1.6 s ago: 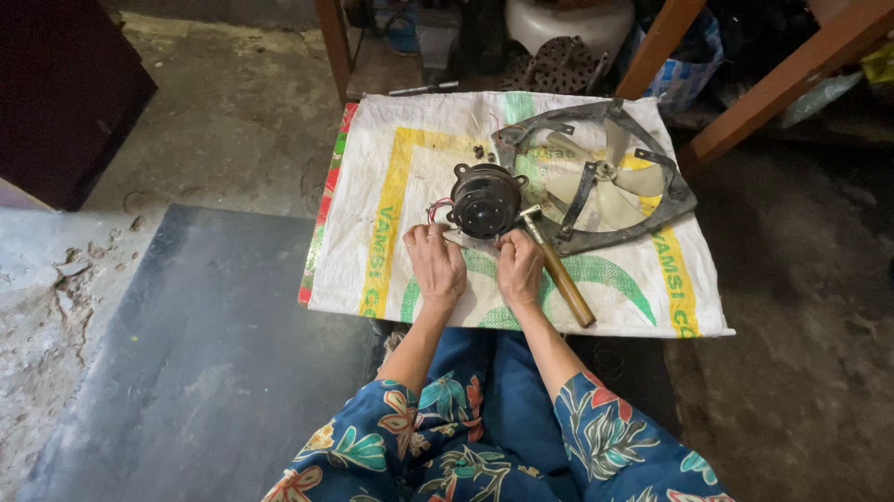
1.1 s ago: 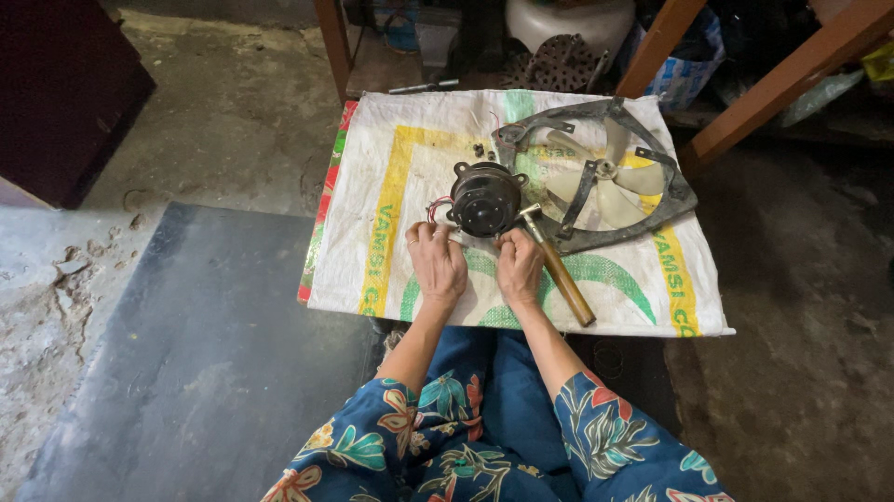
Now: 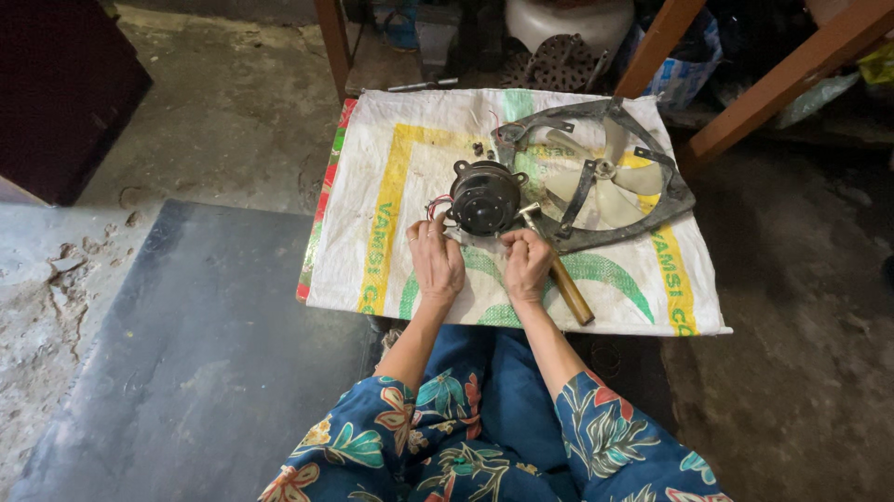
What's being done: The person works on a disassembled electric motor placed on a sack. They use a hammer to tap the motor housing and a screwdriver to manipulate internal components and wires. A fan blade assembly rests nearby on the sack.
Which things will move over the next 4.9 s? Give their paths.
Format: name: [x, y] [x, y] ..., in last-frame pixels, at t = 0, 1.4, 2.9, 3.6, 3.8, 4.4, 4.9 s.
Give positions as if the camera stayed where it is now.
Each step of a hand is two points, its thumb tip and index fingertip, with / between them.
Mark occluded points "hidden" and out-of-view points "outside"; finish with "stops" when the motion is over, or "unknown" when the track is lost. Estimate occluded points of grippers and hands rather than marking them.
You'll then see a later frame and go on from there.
left hand: [447, 239]/[446, 216] [448, 241]/[453, 236] [448, 240]/[453, 227] [453, 242]/[454, 222] [458, 244]/[462, 241] [449, 239]/[447, 221] [452, 241]/[454, 229]

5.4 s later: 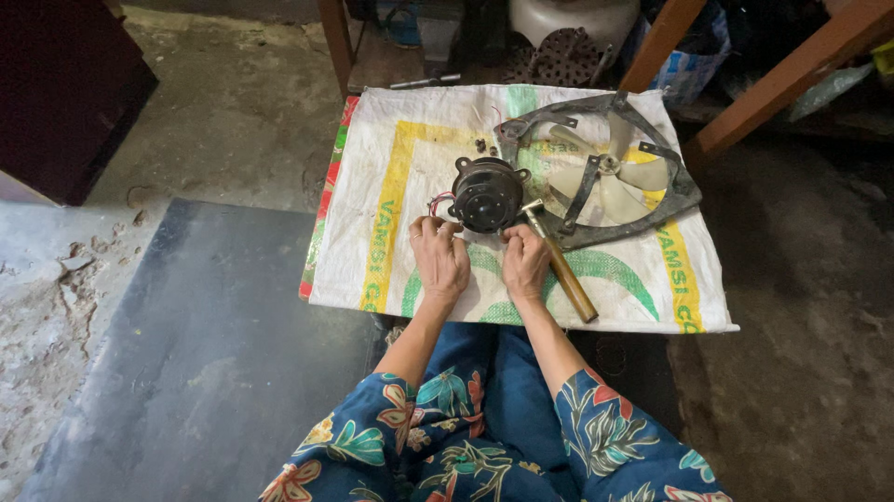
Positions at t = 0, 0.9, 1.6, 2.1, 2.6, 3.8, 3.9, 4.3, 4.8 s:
left hand: [455, 239]/[457, 227] [449, 235]/[453, 223] [452, 238]/[455, 224] [456, 238]/[454, 225] [513, 223]/[470, 170] [510, 205]/[458, 185] [473, 158]/[445, 166] [463, 165]/[469, 162] [461, 181]/[461, 174]
right hand: [517, 232]/[502, 239] [515, 233]/[504, 233] [514, 234]/[506, 235] [513, 237]/[504, 236] [514, 232]/[511, 230] [505, 233]/[524, 217] [486, 228]/[529, 203] [461, 230]/[522, 188] [482, 235]/[519, 172]

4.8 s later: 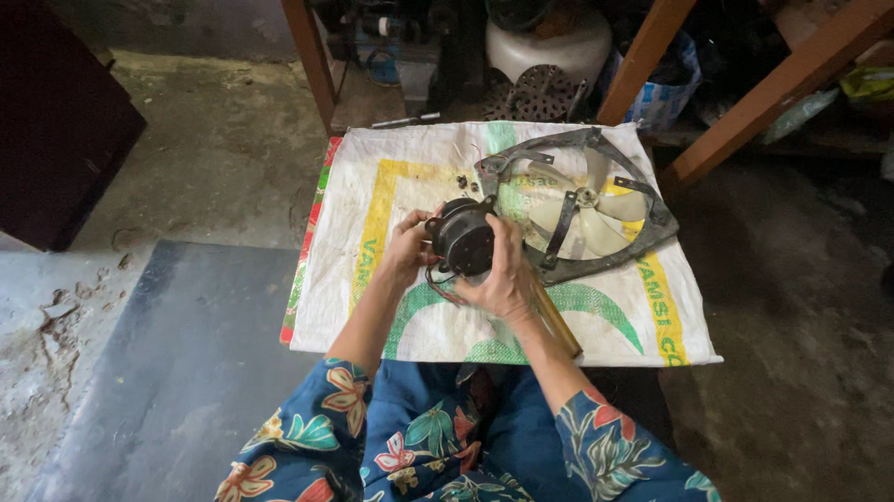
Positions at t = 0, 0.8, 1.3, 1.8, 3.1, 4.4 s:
left hand: [439, 223]/[440, 216] [421, 215]/[452, 215] [420, 222]/[449, 221] [421, 217]/[455, 223] [420, 231]/[453, 229] [422, 211]/[455, 222]
right hand: [460, 277]/[491, 216] [419, 263]/[494, 219] [423, 257]/[482, 216] [425, 257]/[482, 216] [475, 261]/[495, 229] [451, 195]/[457, 216]

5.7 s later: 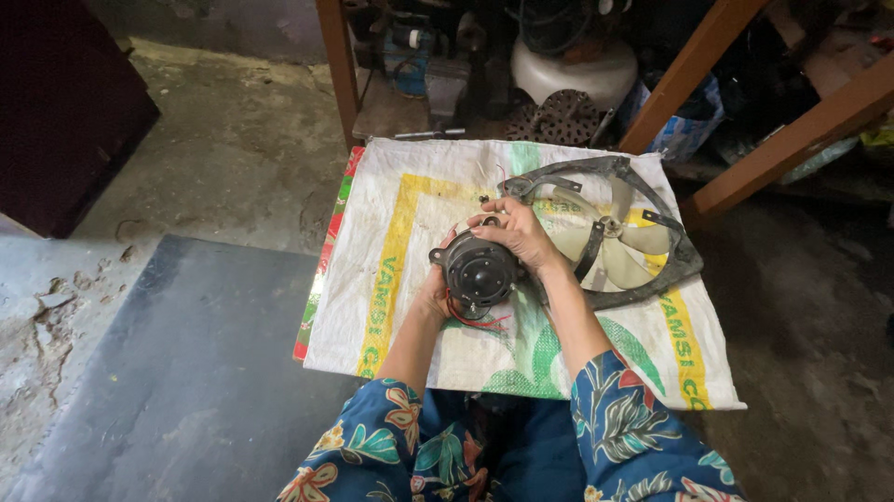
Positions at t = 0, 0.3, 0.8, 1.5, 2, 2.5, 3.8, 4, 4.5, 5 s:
black round electric motor: [481, 269] [482, 262] [487, 255] [488, 257] [485, 256] [490, 258] [488, 258] [494, 265] [508, 279] [506, 270]
left hand: [450, 232]/[481, 241] [448, 228]/[487, 236] [429, 229]/[485, 235] [453, 266]/[468, 255] [455, 259]/[480, 254] [465, 263]/[471, 258] [459, 255]/[478, 250] [467, 270]/[481, 258] [482, 301]/[500, 258] [477, 272]/[491, 254]
right hand: [481, 231]/[483, 207] [489, 251]/[473, 211] [495, 230]/[494, 202] [501, 234]/[502, 204] [501, 232]/[500, 203] [512, 225]/[506, 224] [505, 232]/[502, 224] [510, 226]/[505, 223] [524, 222]/[523, 220] [525, 223]/[525, 222]

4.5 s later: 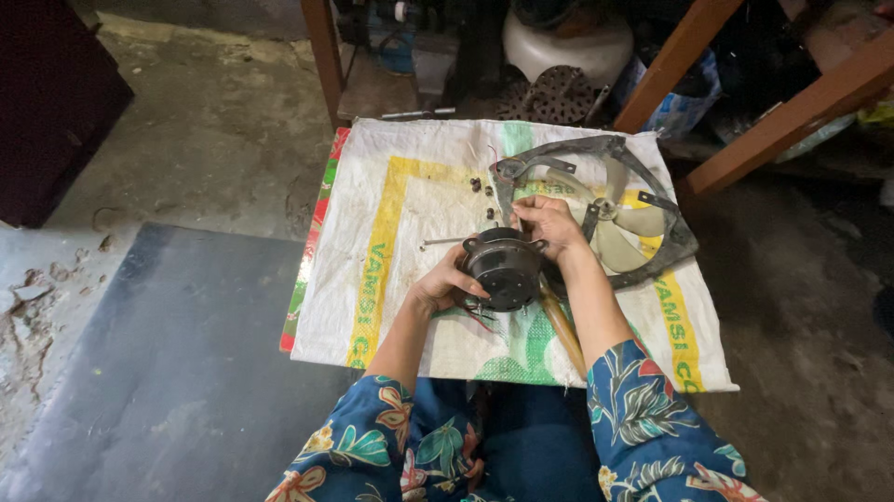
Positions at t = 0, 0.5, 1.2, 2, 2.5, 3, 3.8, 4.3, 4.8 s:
black round electric motor: [503, 268] [500, 258] [499, 253] [502, 263] [501, 281] [504, 282] [511, 289] [516, 303] [524, 308]
long silver bolt: hidden hidden hidden hidden [531, 235] [527, 233] [513, 223] [521, 236] [550, 241]
left hand: [477, 291]/[495, 246] [471, 261]/[485, 243] [472, 243]/[500, 249] [478, 264]/[493, 243] [467, 294]/[488, 255] [491, 317]/[497, 261] [494, 327]/[502, 273] [501, 341]/[509, 282] [517, 347]/[519, 279]
right hand: [518, 208]/[517, 206] [519, 209]/[519, 208] [510, 210]/[507, 214] [514, 215]/[511, 217] [529, 220]/[523, 222] [528, 225]/[519, 223] [513, 218]/[517, 204] [518, 243]/[517, 219] [545, 252]/[550, 224]

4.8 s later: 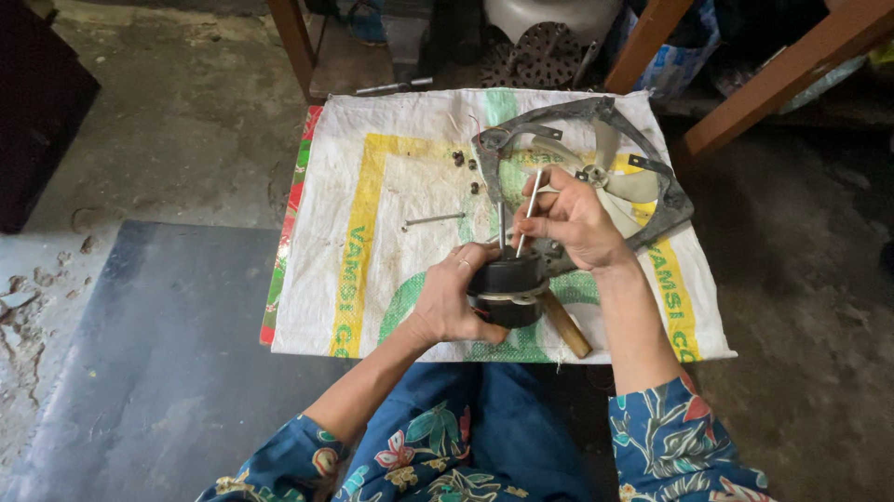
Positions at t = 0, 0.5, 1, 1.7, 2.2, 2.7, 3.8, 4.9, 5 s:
black round electric motor: [506, 286] [498, 279] [499, 283] [502, 279] [488, 253] [486, 248] stops
long silver bolt: [529, 212] [534, 215] [518, 228] [512, 214] [492, 189] [488, 188] hidden hidden hidden
left hand: [500, 326]/[499, 255] [488, 335]/[494, 254] [490, 330]/[491, 253] [494, 316]/[496, 246] [470, 277]/[478, 227] [470, 269]/[477, 218] [467, 244]/[476, 207] [472, 260]/[479, 209] [470, 259]/[477, 209]
right hand: [523, 225]/[529, 194] [527, 231]/[536, 201] [512, 245]/[516, 215] [505, 231]/[500, 201] [486, 209]/[483, 173] [485, 198]/[480, 185] [486, 194]/[472, 187] [487, 184]/[487, 182] [486, 185]/[485, 181]

